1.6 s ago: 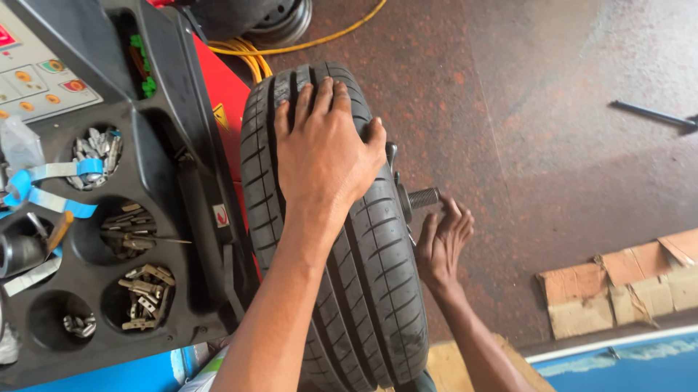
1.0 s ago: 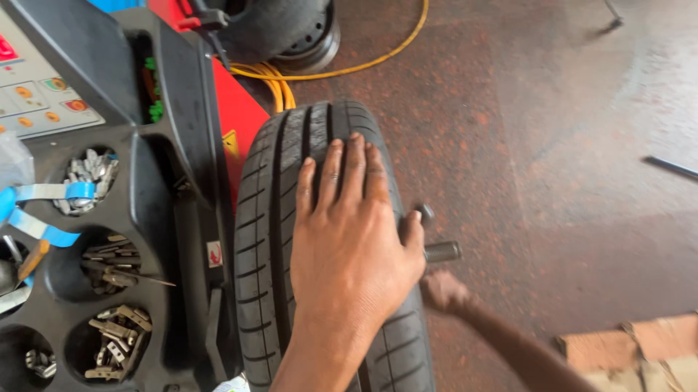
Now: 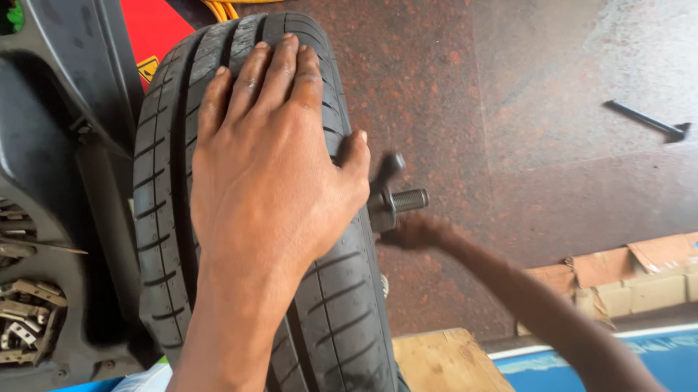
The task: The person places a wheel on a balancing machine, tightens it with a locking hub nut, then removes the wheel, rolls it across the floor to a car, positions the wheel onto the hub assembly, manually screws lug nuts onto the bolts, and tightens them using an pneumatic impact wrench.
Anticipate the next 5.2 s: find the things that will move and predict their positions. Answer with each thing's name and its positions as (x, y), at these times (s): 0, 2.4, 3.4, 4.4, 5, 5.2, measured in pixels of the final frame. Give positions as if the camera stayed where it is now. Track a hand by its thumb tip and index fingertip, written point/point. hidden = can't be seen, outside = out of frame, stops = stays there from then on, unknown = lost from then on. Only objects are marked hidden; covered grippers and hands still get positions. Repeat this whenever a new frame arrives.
car wheel with black tire: (267, 218) (291, 210) (295, 221) (298, 225) (301, 228) (302, 236)
black two-handled locking hub nut: (382, 207) (403, 197) (410, 207) (414, 214) (417, 225) (418, 228)
left hand: (355, 133)/(301, 51) (369, 119)/(328, 35) (375, 122)/(334, 47) (375, 122)/(340, 56) (373, 117)/(342, 64) (375, 113)/(343, 62)
right hand: (382, 241)/(381, 228) (414, 133)/(409, 129) (415, 157)/(411, 145) (419, 184)/(404, 173) (428, 176)/(433, 169) (443, 308)/(444, 278)

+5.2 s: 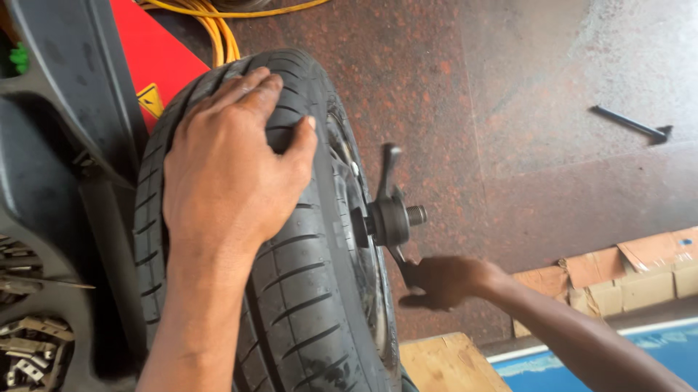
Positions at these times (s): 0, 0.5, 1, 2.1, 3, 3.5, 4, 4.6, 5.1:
car wheel with black tire: (267, 234) (264, 236) (265, 248) (272, 235) (302, 257) (302, 257) (302, 257) (279, 250) (291, 248)
black two-handled locking hub nut: (388, 221) (389, 222) (390, 220) (477, 193) outside outside outside stops
metal centering cone: (360, 226) (360, 226) (360, 226) (360, 226) hidden hidden hidden hidden (418, 222)
left hand: (303, 117)/(273, 75) (296, 115)/(271, 80) (297, 99)/(270, 70) (295, 98)/(274, 81) outside outside (159, 259)/(191, 241) (160, 279)/(216, 260) (172, 263)/(226, 254)
right hand: (415, 294)/(417, 267) (415, 281)/(420, 264) (408, 241)/(418, 213) (474, 231)/(492, 228) (93, 343)/outside outside (360, 194)/(369, 156) (341, 221)/(339, 235) (416, 204)/(413, 216)

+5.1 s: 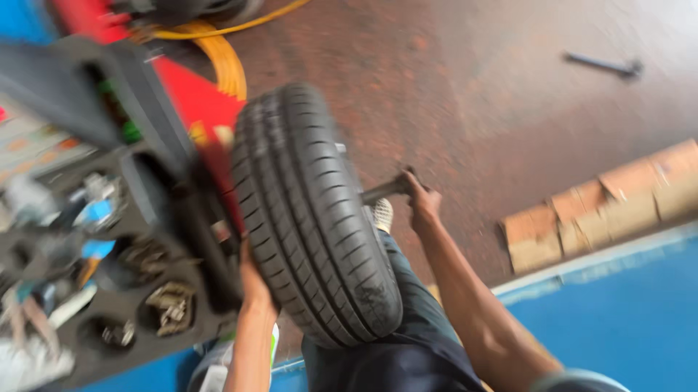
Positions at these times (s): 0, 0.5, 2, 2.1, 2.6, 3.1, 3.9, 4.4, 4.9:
car wheel with black tire: (316, 216) (328, 202) (315, 206) (315, 206) (315, 206) (324, 206) (433, 179) (522, 169) (524, 125)
metal centering cone: (405, 182) (475, 162) (100, 292) (102, 291) (93, 310) (93, 310) hidden hidden hidden
left hand: (244, 236)/(273, 227) (257, 252)/(251, 246) (125, 276)/(82, 287) (131, 274)/(80, 290) (177, 271)/(153, 272) (268, 208)/(258, 214) (389, 198)/(399, 198) (510, 204)/(490, 168) (500, 161)/(489, 142)
right hand: (402, 168)/(403, 178) (488, 139)/(483, 142) (135, 268)/(84, 274) (140, 266)/(87, 273) (186, 264)/(124, 243) (328, 198)/(369, 166) (488, 211)/(476, 193) (549, 185)/(574, 174) (550, 110)/(563, 95)

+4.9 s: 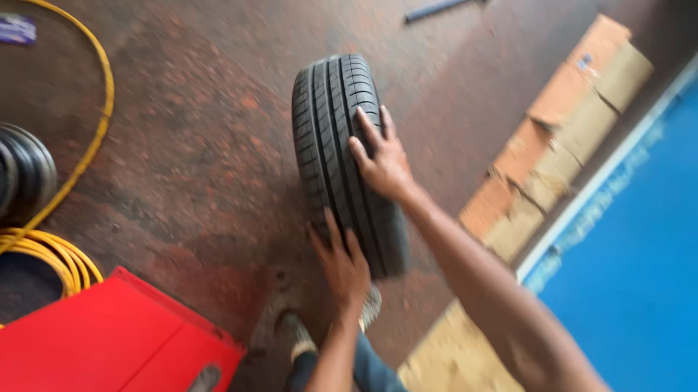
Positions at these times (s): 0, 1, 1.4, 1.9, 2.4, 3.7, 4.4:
car wheel with black tire: (349, 166) (141, 2) outside outside outside outside outside
left hand: (346, 231)/(322, 211) (172, 37)/(135, 32) outside outside outside outside outside
right hand: (360, 136)/(367, 106) outside outside outside outside outside outside

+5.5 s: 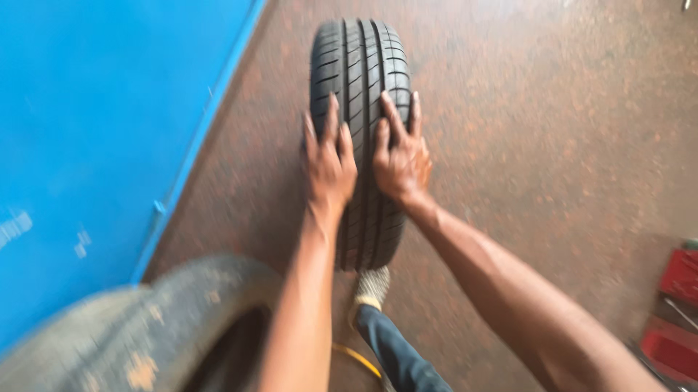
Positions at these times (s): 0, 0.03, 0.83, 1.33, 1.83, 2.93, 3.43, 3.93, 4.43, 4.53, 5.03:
car wheel with black tire: (360, 142) (359, 133) outside outside outside outside outside outside outside outside outside
left hand: (347, 129)/(332, 96) (346, 129)/(332, 96) outside outside outside outside outside outside outside outside outside
right hand: (385, 125)/(386, 99) (384, 102)/(384, 78) (367, 21)/outside outside outside outside outside outside outside outside outside

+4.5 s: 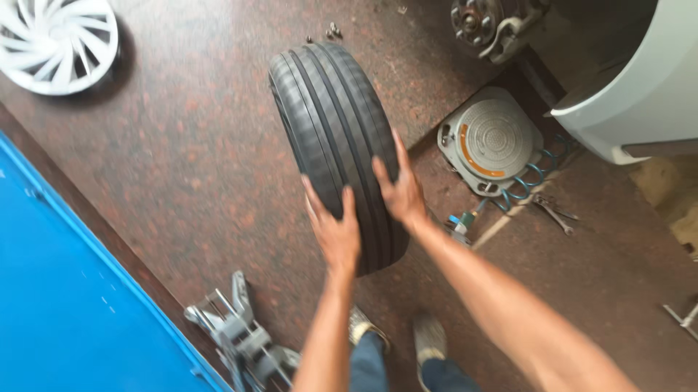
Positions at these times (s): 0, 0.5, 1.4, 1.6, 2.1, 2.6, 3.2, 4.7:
car wheel with black tire: (341, 158) (323, 54) (373, 80) (392, 98) (428, 141) (422, 111) (441, 118) (460, 111)
left hand: (347, 188)/(299, 174) (309, 56)/(273, 37) (432, 66)/(427, 39) (409, 92)/(410, 67) (422, 126)/(431, 91) (391, 31)/(412, 25) (371, 80)/(370, 58) (358, 23)/(374, 22)
right hand: (370, 162)/(392, 129) (346, 63)/(378, 57) (433, 117)/(426, 138) (474, 162)/(467, 176) (518, 215)/(520, 217) (437, 170)/(469, 180) (516, 144)/(526, 133) (490, 224)/(497, 209)

